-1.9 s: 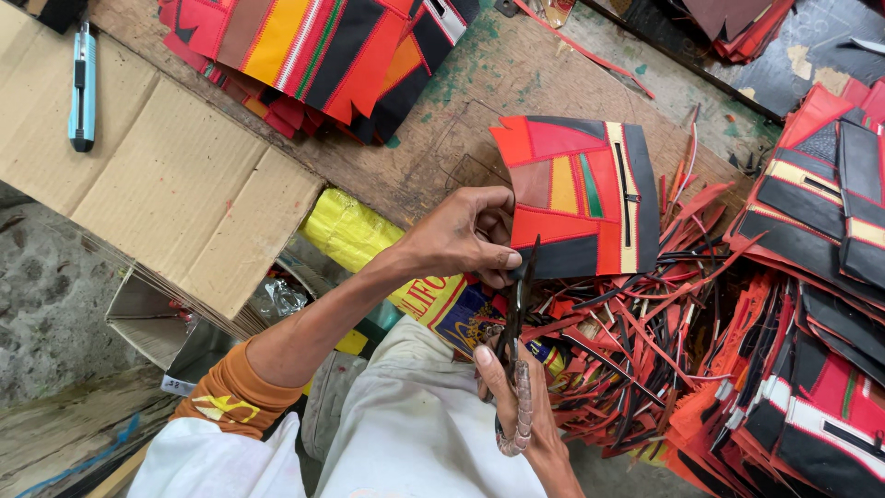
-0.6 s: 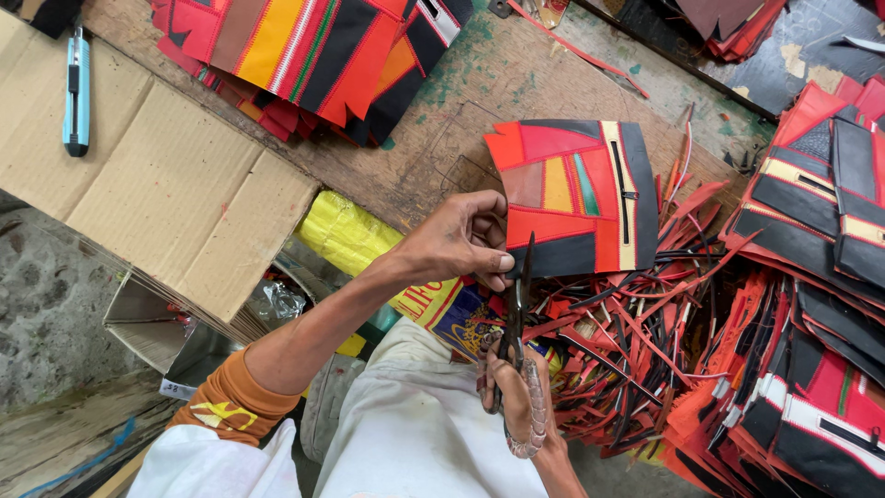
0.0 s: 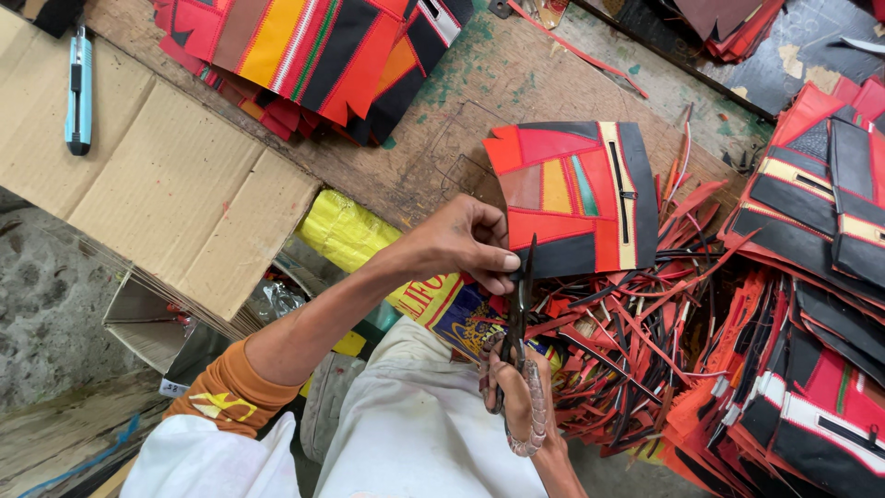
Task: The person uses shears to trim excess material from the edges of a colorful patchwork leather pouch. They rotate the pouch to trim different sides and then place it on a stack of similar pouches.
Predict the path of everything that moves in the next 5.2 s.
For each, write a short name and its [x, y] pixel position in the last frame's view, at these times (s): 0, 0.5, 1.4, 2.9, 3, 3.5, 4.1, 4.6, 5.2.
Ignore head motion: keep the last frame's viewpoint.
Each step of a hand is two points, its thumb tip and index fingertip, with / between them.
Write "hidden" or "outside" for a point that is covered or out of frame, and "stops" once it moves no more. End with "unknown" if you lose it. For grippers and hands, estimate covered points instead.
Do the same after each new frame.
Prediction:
black metal shears with wrapped handle: [517, 329] [524, 330] [535, 327] [526, 328] [526, 330] [535, 330] [537, 333] [545, 327] [542, 328]
patchwork leather pouch with green wedge and notched corners: [573, 198] [572, 199] [529, 173] [531, 181] [534, 183] [549, 185] [562, 190] [547, 182] [558, 185]
left hand: [514, 259]/[506, 255] [521, 271]/[520, 263] [533, 267]/[532, 263] [522, 276]/[525, 255] [520, 278]/[522, 253] [531, 280]/[541, 248] [533, 280]/[538, 254] [547, 278]/[552, 257] [544, 275]/[552, 244]
right hand: [498, 362]/[493, 370] [505, 359]/[497, 365] [519, 359]/[514, 367] [508, 361]/[497, 368] [507, 364]/[495, 369] [516, 363]/[506, 370] [514, 362]/[505, 370] [525, 354]/[514, 362] [522, 359]/[515, 369]

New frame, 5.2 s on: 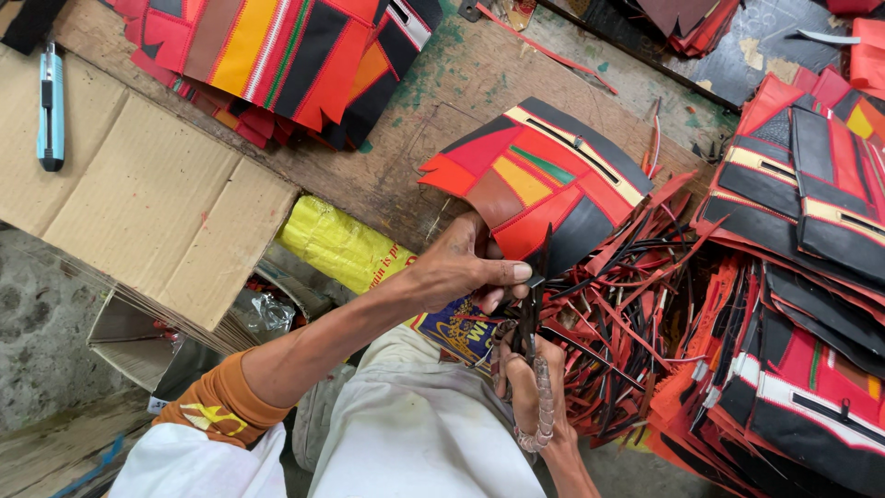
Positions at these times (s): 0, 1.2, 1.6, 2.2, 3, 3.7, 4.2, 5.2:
black metal shears with wrapped handle: [528, 324] [531, 342] [528, 349] [522, 352] [557, 329] [562, 332] [610, 365] [616, 328]
patchwork leather pouch with green wedge and notched corners: [536, 183] [538, 174] [525, 173] [526, 170] [542, 157] [366, 28] stops
patchwork leather pouch with yellow corner and white stripe: [843, 187] [843, 187] [843, 187] [843, 187] [843, 187] [843, 187] [845, 212] [538, 165]
left hand: [526, 271]/[533, 240] [530, 258]/[538, 229] [528, 271]/[528, 251] [541, 462]/[504, 345] [493, 168]/[478, 83] [346, 25]/outside [770, 219]/[709, 219] [449, 187]/[453, 171]
right hand: [510, 356]/[504, 366] [508, 362]/[507, 393] [507, 362]/[501, 400] [502, 365]/[502, 380] [539, 332]/[536, 352] [534, 334]/[533, 326] [579, 357]/[575, 354] [584, 332]/[555, 340]

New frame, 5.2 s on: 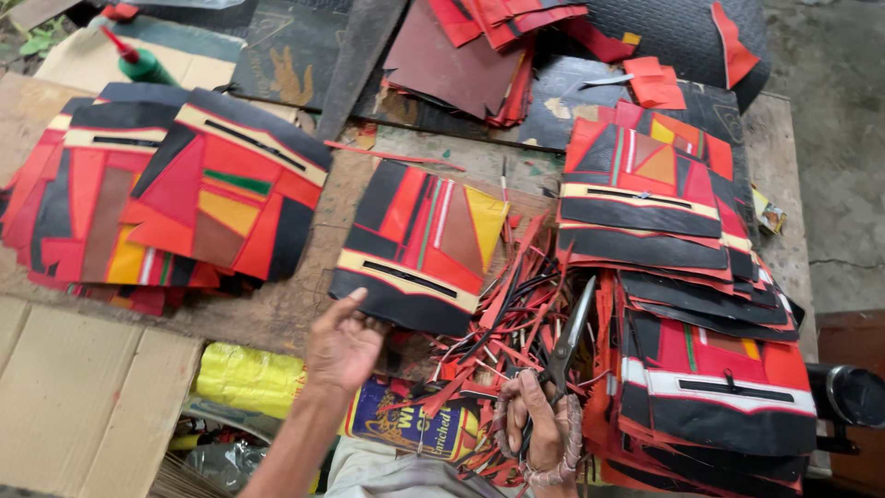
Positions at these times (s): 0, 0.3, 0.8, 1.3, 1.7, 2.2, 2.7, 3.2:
black metal shears with wrapped handle: [559, 362] [562, 353] [546, 312] [530, 380] [501, 370] [504, 369] [507, 368] [502, 373]
patchwork leather pouch with yellow corner and white stripe: [422, 245] [431, 251] [428, 266] [384, 227] [391, 242] [390, 245] [390, 234] [391, 237]
left hand: [361, 286]/[365, 269] [409, 286]/[392, 259] [435, 309]/[439, 286] [431, 290]/[452, 273] [437, 302]/[454, 285] [436, 302]/[457, 286] [441, 305]/[467, 295] [440, 308]/[465, 300]
right hand: [532, 376]/[510, 393] [534, 358]/[509, 375] [510, 343]/[505, 346] [507, 408]/[487, 403] [479, 398]/[473, 400] [484, 395]/[478, 405] [489, 405]/[481, 416] [482, 406]/[479, 413]

